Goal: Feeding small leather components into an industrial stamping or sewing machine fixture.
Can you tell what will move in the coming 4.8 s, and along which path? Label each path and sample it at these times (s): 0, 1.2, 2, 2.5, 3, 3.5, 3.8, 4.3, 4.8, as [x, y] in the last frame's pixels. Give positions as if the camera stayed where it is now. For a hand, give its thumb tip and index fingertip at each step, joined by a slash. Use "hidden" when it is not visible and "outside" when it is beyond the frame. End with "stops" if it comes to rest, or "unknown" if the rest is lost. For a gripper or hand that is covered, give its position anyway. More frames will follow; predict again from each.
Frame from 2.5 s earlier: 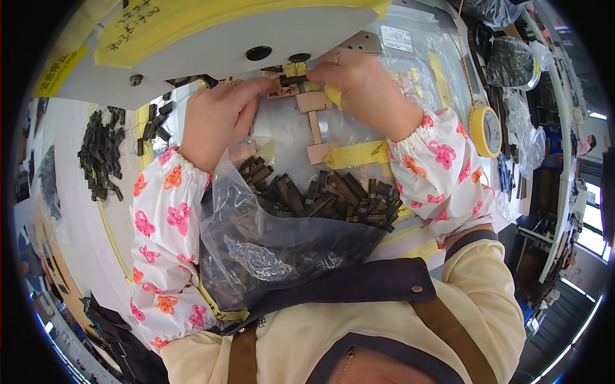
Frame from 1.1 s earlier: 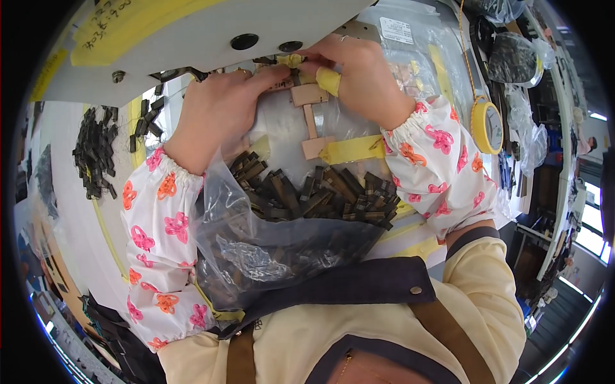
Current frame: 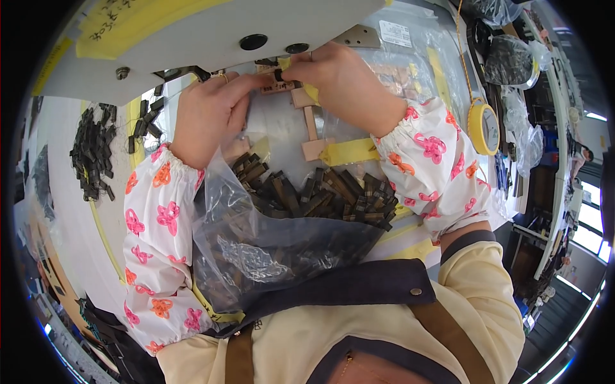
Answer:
left hand: [246, 93]/[266, 81] [237, 90]/[259, 75] [241, 85]/[257, 72] [179, 64]/[174, 59] [245, 72]/[247, 62] [226, 87]/[253, 58] [243, 75]/[249, 60] [251, 79]/[256, 70] [251, 84]/[263, 73]
right hand: [308, 81]/[292, 77] [308, 79]/[297, 76] [313, 77]/[295, 74] [294, 182]/[286, 181] [270, 180]/[264, 170] [325, 82]/[325, 77] [325, 66]/[320, 67] [330, 74]/[323, 72] [326, 71]/[316, 66]

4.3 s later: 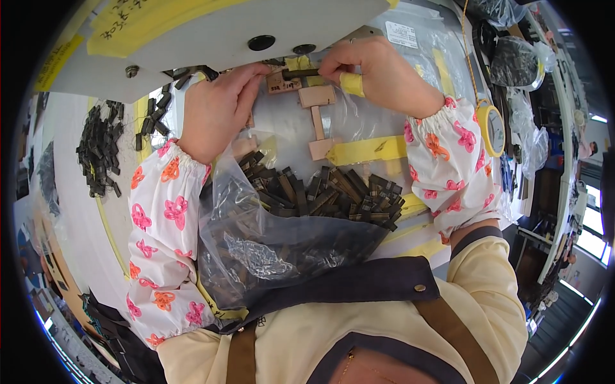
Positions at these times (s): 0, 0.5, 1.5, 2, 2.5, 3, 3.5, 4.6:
dark leather strip: [301, 73] [299, 74] [288, 74] [289, 75] [288, 75] [286, 68] [284, 65] hidden
left hand: [258, 79]/[263, 70] [258, 84]/[270, 73] [258, 91]/[277, 82] [256, 90]/[278, 77] [247, 87]/[267, 76] [242, 84]/[263, 73] [237, 83]/[259, 73] [255, 76]/[263, 63]
right hand: [336, 74]/[330, 72] [332, 71]/[323, 66] [317, 81]/[301, 76] [317, 81]/[309, 77] [315, 83]/[308, 77] [319, 74]/[302, 74] [320, 71]/[297, 70] [328, 96]/[329, 87]

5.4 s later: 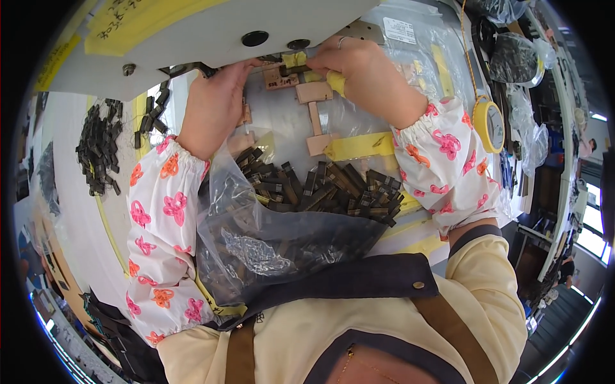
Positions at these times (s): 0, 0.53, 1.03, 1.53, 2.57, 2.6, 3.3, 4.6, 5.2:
dark leather strip: [295, 69] [294, 70] [292, 70] [284, 71] [279, 64] [280, 63] [280, 66] hidden hidden
threaded bunch of dark leather loops: [153, 113] [153, 113] [153, 113] [153, 113] [153, 113] [153, 113] [153, 113] [129, 129] [124, 147]
left hand: [244, 69]/[256, 60] [224, 85]/[255, 65] [249, 86]/[270, 68] [250, 87]/[274, 72] [242, 85]/[266, 68] [242, 85]/[266, 67] [242, 83]/[266, 69] [138, 110]/[139, 93] [252, 73]/[249, 59]
right hand: [328, 72]/[311, 62] [325, 72]/[313, 65] [323, 70]/[308, 64] [311, 77]/[296, 71] [312, 70]/[300, 68] [313, 68]/[299, 65] [316, 73]/[294, 67] [302, 163]/[288, 158] [308, 132]/[311, 121]

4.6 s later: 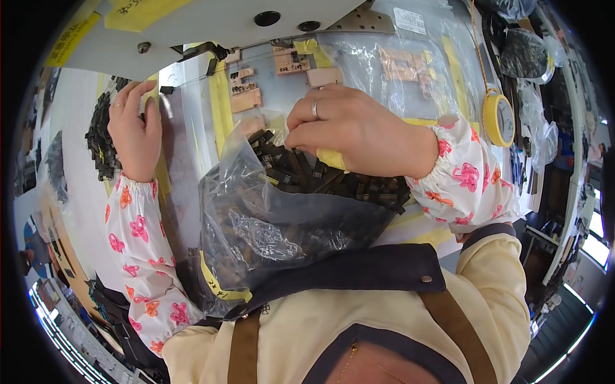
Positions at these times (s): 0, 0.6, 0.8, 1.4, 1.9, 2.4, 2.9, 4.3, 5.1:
dark leather strip: hidden [288, 122] [314, 50] [307, 57] [304, 56] [295, 57] [295, 56] [291, 51] [290, 51]
threaded bunch of dark leather loops: [137, 115] [133, 133] stops
left hand: [147, 97]/[148, 81] [263, 60]/[259, 46] [267, 55]/[269, 48] [260, 61]/[265, 51] [263, 71]/[294, 57] [263, 76]/[283, 63] [263, 80]/[289, 63] [254, 69]/[274, 57] [253, 66]/[274, 55]
right hand: [313, 149]/[299, 143] [319, 118]/[322, 107] [343, 62]/[344, 50] [343, 62]/[333, 55] [317, 58]/[308, 53] [326, 61]/[310, 58] [319, 66]/[311, 59] [321, 57]/[313, 57] [329, 58]/[303, 51]

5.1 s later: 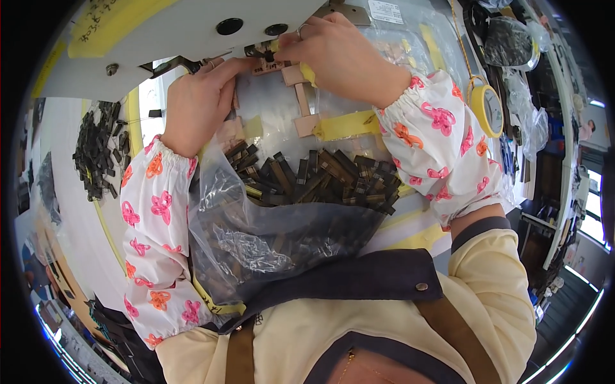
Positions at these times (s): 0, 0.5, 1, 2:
dark leather strip: hidden hidden [378, 166] [282, 62]
left hand: [233, 74]/[253, 62] [180, 65]/[171, 69] [238, 65]/[247, 50] [241, 74]/[252, 61]
right hand: [310, 61]/[283, 56] [331, 129]/[321, 126] [387, 171]/[388, 160] [319, 59]/[299, 53]

